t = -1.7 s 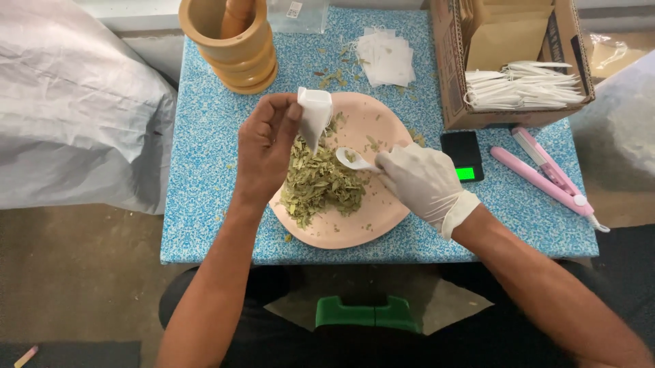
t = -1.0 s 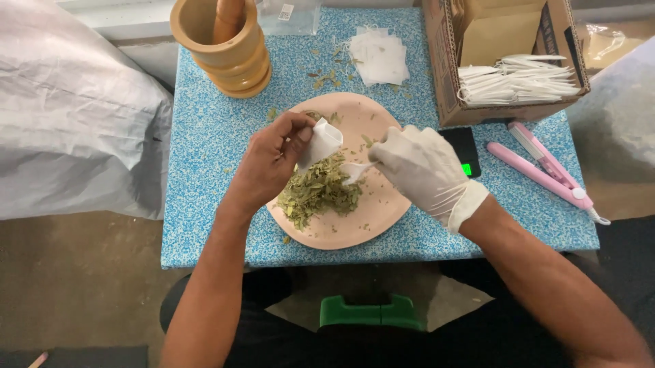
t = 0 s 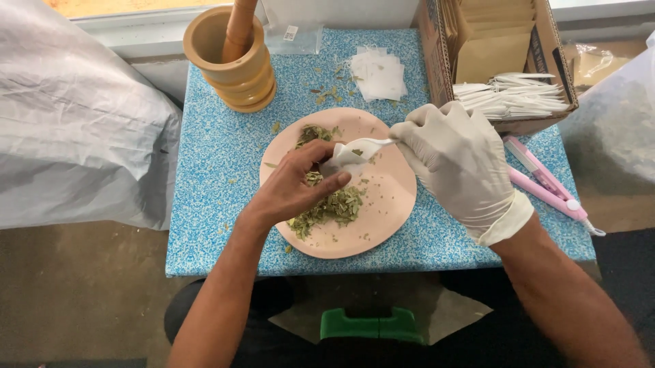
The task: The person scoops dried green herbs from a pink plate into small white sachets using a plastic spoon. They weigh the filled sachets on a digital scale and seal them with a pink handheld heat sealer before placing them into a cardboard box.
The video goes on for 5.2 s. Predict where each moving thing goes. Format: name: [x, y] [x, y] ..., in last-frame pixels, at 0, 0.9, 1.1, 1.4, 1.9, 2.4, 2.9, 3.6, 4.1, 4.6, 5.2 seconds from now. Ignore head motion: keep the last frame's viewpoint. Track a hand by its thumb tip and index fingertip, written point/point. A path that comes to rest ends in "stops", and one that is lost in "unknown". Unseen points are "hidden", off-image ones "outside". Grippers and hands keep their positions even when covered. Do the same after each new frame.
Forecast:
white sachet: [334, 160] [321, 137] [329, 141] [352, 149] [443, 149] [449, 156] [449, 156] [435, 163] [434, 165] [419, 112] [350, 139]
white plastic spoon: [374, 145] [363, 159] [355, 176] [361, 176] [374, 176] stops
left hand: [349, 175]/[349, 161] [329, 159]/[327, 125] [338, 163]/[336, 128] [360, 173]/[354, 130] [252, 107]/[247, 84] [243, 106]/[234, 84] [259, 116]/[261, 102] [255, 116]/[257, 103] [253, 115]/[257, 103] [340, 169]/[345, 125] [341, 149]/[341, 140]
right hand: [396, 132]/[400, 133] [384, 163]/[389, 158] [362, 180]/[363, 158] [366, 170]/[366, 154] [469, 140]/[472, 148] [517, 115]/[491, 105] [451, 142]/[435, 128] [427, 148]/[420, 135] [423, 149]/[433, 147] [428, 88]/[431, 94] [389, 116]/[383, 83]

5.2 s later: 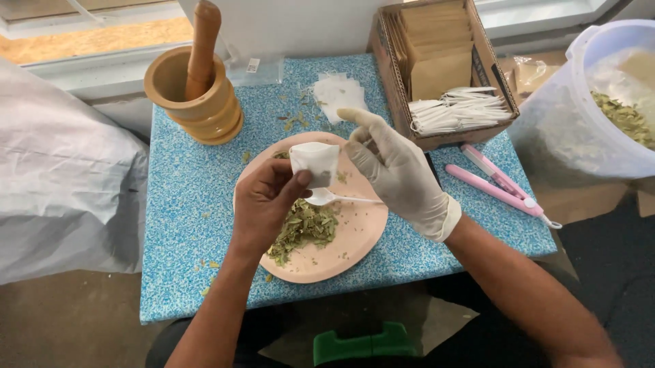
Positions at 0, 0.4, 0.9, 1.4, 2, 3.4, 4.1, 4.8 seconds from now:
white sachet: [315, 165] [332, 169] [335, 180] [338, 168] [407, 148] [417, 169] [413, 169] [412, 156]
left hand: [309, 174]/[309, 165] [296, 170]/[325, 153] [333, 186]/[332, 178] [324, 178]/[323, 153] [258, 155]/[250, 122] [237, 150]/[239, 136] [234, 150]/[237, 136] [228, 149]/[231, 136]
right hand: [350, 140]/[342, 109] [342, 161]/[342, 158] [345, 158]/[346, 166] [355, 140]/[342, 143] [419, 154]/[421, 154] [420, 130]/[410, 137] [423, 154]/[418, 157] [422, 150]/[426, 153]

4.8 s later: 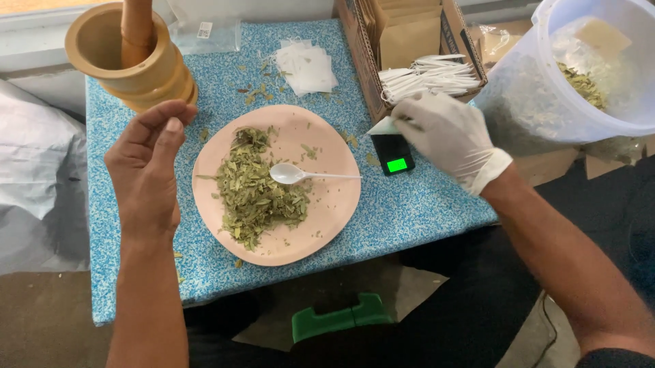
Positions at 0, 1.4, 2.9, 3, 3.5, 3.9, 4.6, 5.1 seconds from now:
white sachet: [384, 127] [392, 152] [390, 131] [387, 130] [316, 155] [248, 141] [273, 142] [263, 137]
pink handheld heat sealer: hidden hidden hidden hidden hidden [466, 152] [398, 162] [335, 138]
left hand: [179, 122]/[181, 107] [184, 126]/[185, 111] [190, 126]/[194, 110] [249, 149]/[256, 132] [300, 161]/[302, 149] [233, 135]/[230, 128] [254, 139]/[259, 123] [257, 138]/[248, 116]
right hand: [394, 120]/[397, 123] [425, 129]/[409, 114] [407, 121]/[410, 129] [402, 118]/[400, 120] [397, 110]/[390, 100] [452, 172]/[479, 154] [410, 178]/[391, 156] [338, 155]/[333, 132]

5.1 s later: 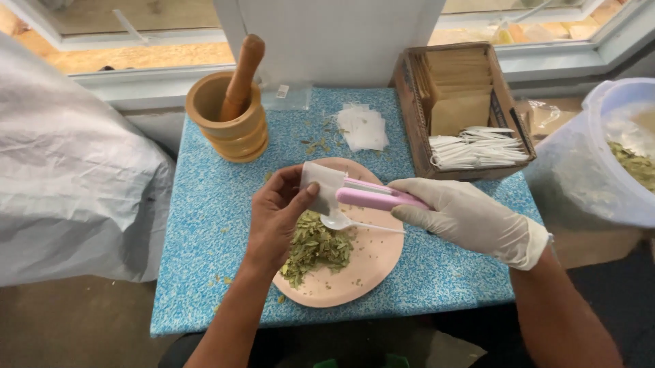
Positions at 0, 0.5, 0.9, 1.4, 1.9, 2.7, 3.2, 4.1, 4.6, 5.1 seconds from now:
white sachet: [321, 187] [326, 191] [323, 190] [325, 188] [341, 209] [344, 213] [347, 214] [347, 200] [349, 198] [347, 204]
pink handheld heat sealer: [389, 198] [385, 198] [382, 197] [379, 195] [370, 199] [369, 202] [368, 202] [372, 187] [372, 186] [366, 193]
left hand: [317, 187]/[310, 168] [321, 189]/[318, 173] [321, 190]/[317, 174] [330, 194]/[324, 169] [339, 203]/[329, 166] [342, 211]/[333, 170] [346, 213]/[336, 170] [335, 196]/[343, 180] [339, 201]/[328, 163] [336, 204]/[325, 173]
right hand: [387, 211]/[382, 189] [383, 205]/[378, 189] [386, 206]/[377, 192] [382, 204]/[374, 189] [373, 210]/[366, 185] [376, 213]/[366, 182] [377, 213]/[369, 181] [375, 197]/[369, 170] [374, 196]/[369, 167] [370, 202]/[364, 179]

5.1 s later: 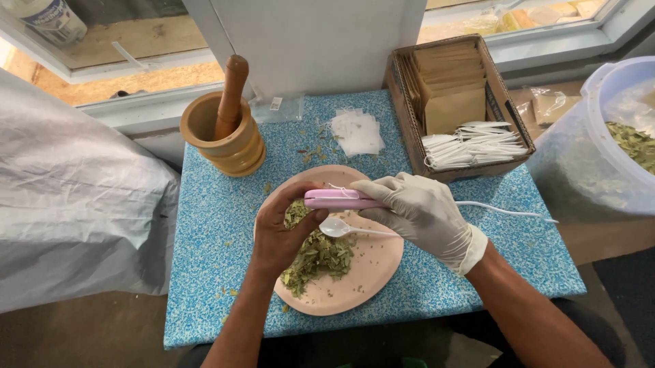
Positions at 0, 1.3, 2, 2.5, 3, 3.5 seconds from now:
pink handheld heat sealer: [358, 200] [374, 220] [381, 231] [380, 230] [378, 226] [365, 214]
left hand: [329, 213]/[317, 182] [339, 227]/[334, 200] [347, 235]/[346, 208] [347, 234]/[344, 207] [342, 225]/[338, 201] [332, 215]/[330, 194]
right hand: [363, 209]/[355, 187] [399, 194]/[366, 181] [380, 205]/[366, 202] [378, 201]/[367, 202] [389, 197]/[368, 194] [367, 241]/[370, 211]

